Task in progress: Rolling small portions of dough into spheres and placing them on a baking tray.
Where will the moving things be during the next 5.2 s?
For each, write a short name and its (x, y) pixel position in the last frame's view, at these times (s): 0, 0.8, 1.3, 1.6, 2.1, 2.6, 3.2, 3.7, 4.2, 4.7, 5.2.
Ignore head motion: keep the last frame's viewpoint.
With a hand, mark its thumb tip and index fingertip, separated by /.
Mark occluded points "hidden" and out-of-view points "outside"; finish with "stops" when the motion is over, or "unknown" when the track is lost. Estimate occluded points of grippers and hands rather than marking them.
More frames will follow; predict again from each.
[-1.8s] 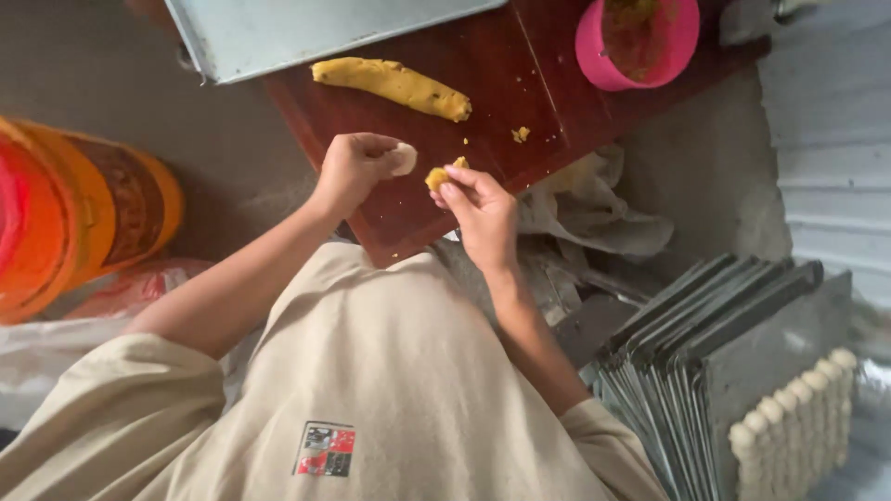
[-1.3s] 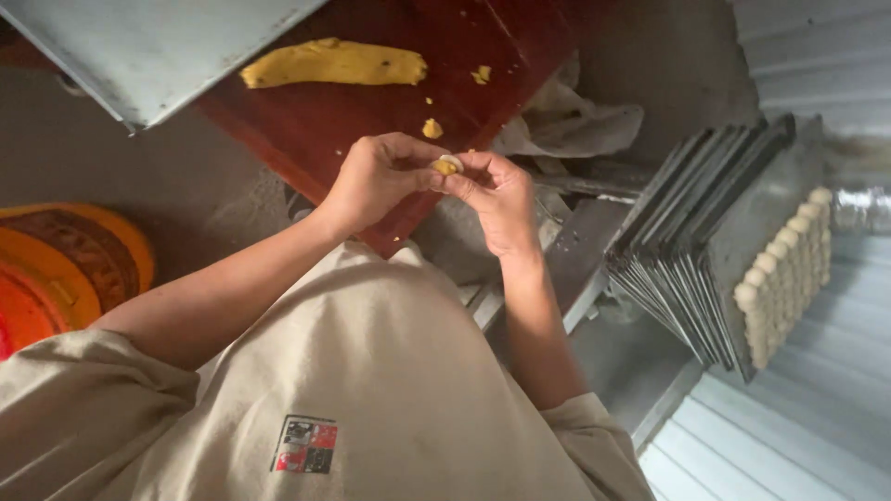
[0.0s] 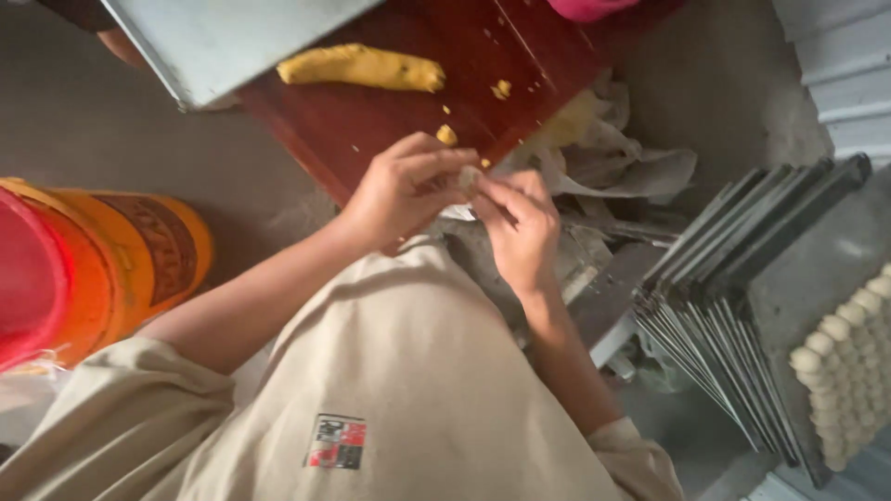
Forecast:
white dough piece: (469, 178) (494, 207) (551, 254) (568, 268) (762, 245) outside outside outside stops
white dough piece: hidden hidden hidden hidden hidden hidden hidden hidden outside (212, 25) (337, 132)
yellow filling lump: hidden hidden hidden hidden hidden hidden hidden hidden (386, 46) (434, 36) (451, 56)
left hand: (464, 195)/(472, 163) (489, 208)/(496, 199) (534, 260)/(548, 240) (550, 259)/(558, 254) (551, 216)/(556, 192) (502, 164)/(499, 149) (452, 154)/(446, 140) (323, 114)/(329, 101) outside outside (355, 135)/(348, 124)
right hand: (475, 200)/(478, 177) (510, 211)/(508, 187) (560, 251)/(548, 224) (575, 268)/(565, 236) (546, 241)/(579, 213) outside outside (431, 60)/(436, 25) (385, 54)/(385, 33) (438, 36)/(440, 32) (460, 49)/(457, 43)

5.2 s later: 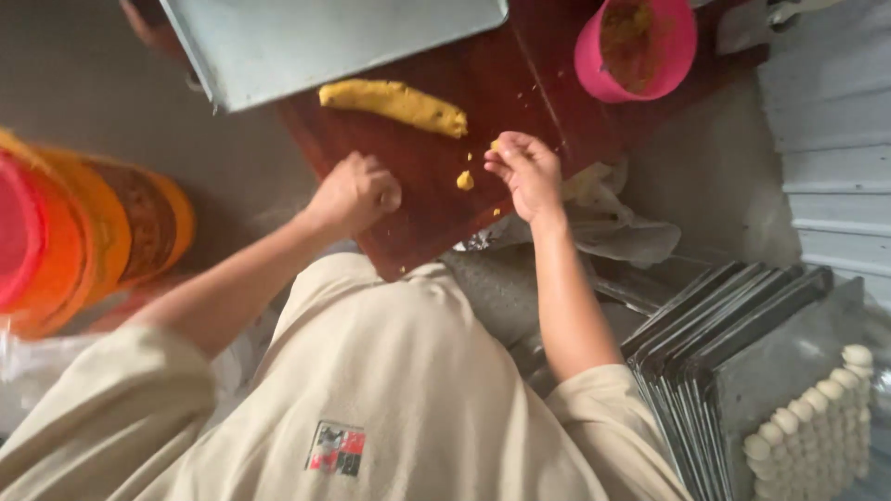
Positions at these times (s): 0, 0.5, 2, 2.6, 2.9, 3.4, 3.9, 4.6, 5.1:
white dough piece: (386, 199) (377, 178) hidden (405, 150) (413, 156) (438, 174) (497, 208) (521, 224) (525, 243)
yellow filling lump: (496, 146) (476, 154) (519, 152) (526, 166) (529, 174) (523, 195) (502, 213) (520, 228) (525, 246)
left hand: (400, 203)/(395, 192) (364, 167)/(365, 147) (415, 170)/(396, 166) (411, 147)/(392, 148) (415, 152)/(402, 147) (437, 165)/(436, 160) (493, 217)/(499, 199) (521, 228)/(521, 217) (517, 263)/(539, 233)
right hand: (506, 144)/(504, 137) (482, 154)/(479, 145) (507, 153)/(521, 148) (517, 159)/(516, 156) (535, 157)/(531, 156) (533, 182)/(530, 166) (507, 220)/(515, 196) (528, 232)/(534, 223) (543, 245)/(543, 232)

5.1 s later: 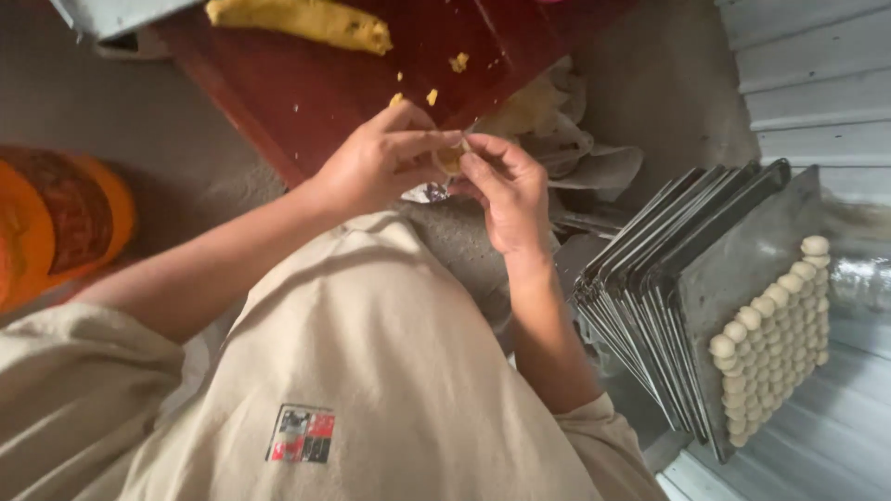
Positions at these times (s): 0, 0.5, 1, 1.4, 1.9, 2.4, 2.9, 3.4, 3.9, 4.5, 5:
white dough piece: (450, 157) (428, 152) (406, 134) (390, 119) (428, 158) (430, 151) (631, 203) (810, 272) (804, 263) (797, 253) (797, 253)
left hand: (442, 180)/(458, 138) (426, 163)/(422, 135) (388, 166)/(388, 144) (382, 126)/(382, 109) (421, 165)/(426, 159) (434, 158)/(413, 110) (470, 163)/(462, 109) (491, 164)/(489, 131) (482, 123)/(470, 91) (135, 92)/(116, 61) outside
right hand: (470, 157)/(468, 142) (433, 162)/(434, 143) (394, 145)/(411, 103) (406, 137)/(404, 118) (451, 148)/(428, 142) (420, 174)/(436, 136) (598, 209)/(626, 202) (794, 273)/(805, 274) (793, 250)/(796, 253) (314, 45)/(310, 8) (327, 51)/(323, 21)

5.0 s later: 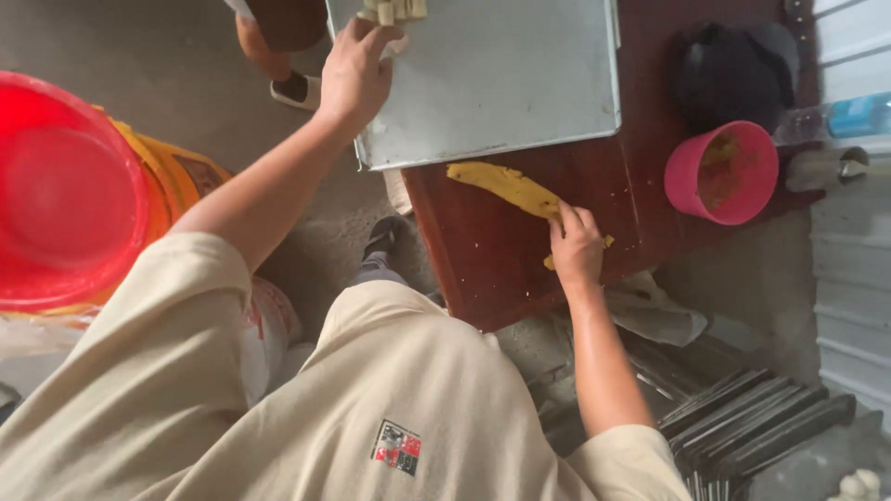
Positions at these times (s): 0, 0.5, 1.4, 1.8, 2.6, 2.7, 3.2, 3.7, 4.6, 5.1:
white dough piece: (394, 45) (429, 70) (523, 270) (516, 262) (502, 248) (512, 249) (600, 287) (639, 327) (624, 338) (643, 343)
yellow filling lump: (555, 210) (626, 227) (663, 290) (676, 312) (640, 255) (614, 263) (604, 293) (643, 334) hidden hidden
left hand: (384, 59)/(392, 31) (438, 67)/(437, 60) (529, 239)/(536, 206) (587, 284)/(620, 249) (503, 248)/(496, 240) (515, 251)/(507, 241) (600, 304)/(609, 278) (636, 321)/(643, 312) (624, 356)/(646, 335) (640, 354)/(655, 331)
right hand: (553, 219)/(561, 199) (633, 222)/(637, 209) (593, 263)/(602, 256) (694, 301)/(683, 301) (647, 261)/(652, 244) (621, 269)/(623, 248) (610, 301)/(617, 275) (659, 339)/(663, 327) (637, 336)/(634, 325) (640, 352)/(655, 345)

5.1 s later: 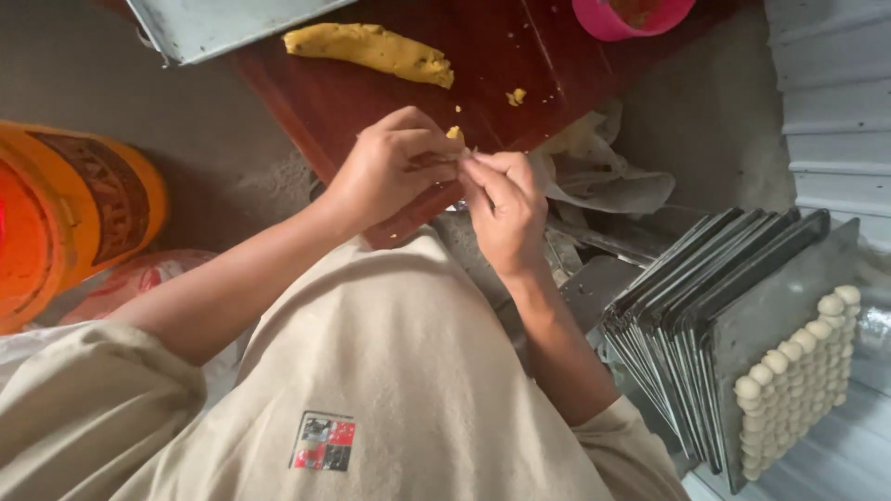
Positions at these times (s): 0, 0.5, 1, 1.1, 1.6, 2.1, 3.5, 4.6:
white dough piece: (464, 160) (458, 163) (451, 167) (448, 166) (475, 164) (555, 227) hidden (842, 311)
left hand: (453, 169)/(458, 133) (477, 217)/(489, 181) (442, 156)/(441, 148) (437, 153)/(439, 145) (455, 166)/(461, 151) (535, 226)/(541, 178) (520, 179)/(517, 153) outside
right hand: (464, 172)/(467, 153) (488, 177)/(514, 121) (456, 171)/(457, 145) (462, 163)/(457, 136) (476, 175)/(478, 136) (513, 238)/(550, 207) (829, 283)/(839, 276) (449, 44)/(452, 25)

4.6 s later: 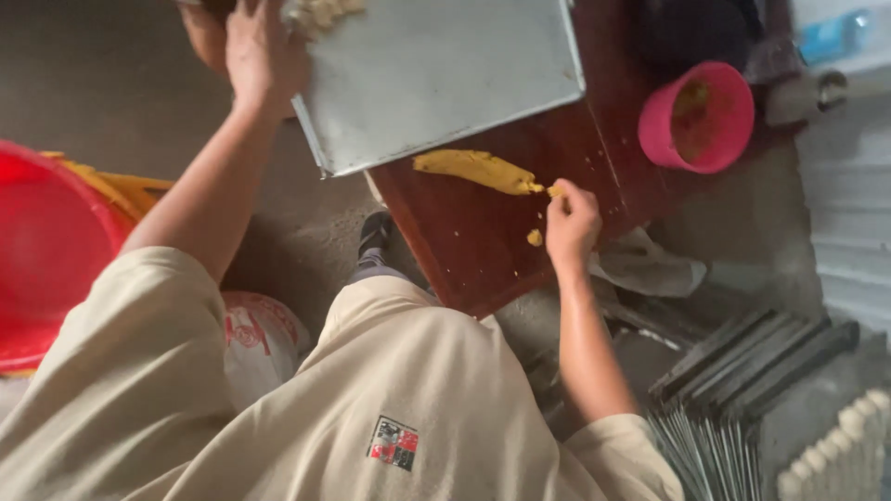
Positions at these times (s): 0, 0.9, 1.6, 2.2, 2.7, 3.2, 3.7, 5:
white dough piece: hidden (509, 275) hidden hidden (492, 246) (586, 278) (611, 301) (614, 302)
yellow filling lump: (555, 192) hidden (622, 308) (613, 295) (597, 274) (588, 282) (614, 302) hidden
left hand: (286, 33)/(281, 5) (527, 241)/(538, 206) (557, 300)/(584, 262) (545, 298)/(572, 274) (490, 252)/(491, 241) (575, 275)/(579, 261) (612, 311)/(614, 294) (611, 324)/(627, 303)
right hand: (555, 196)/(558, 181) (652, 248)/(634, 275) (638, 309)/(633, 296) (620, 301)/(620, 279) (598, 283)/(604, 260) (598, 289)/(609, 269) (626, 311)/(624, 297) (614, 303)/(616, 299)

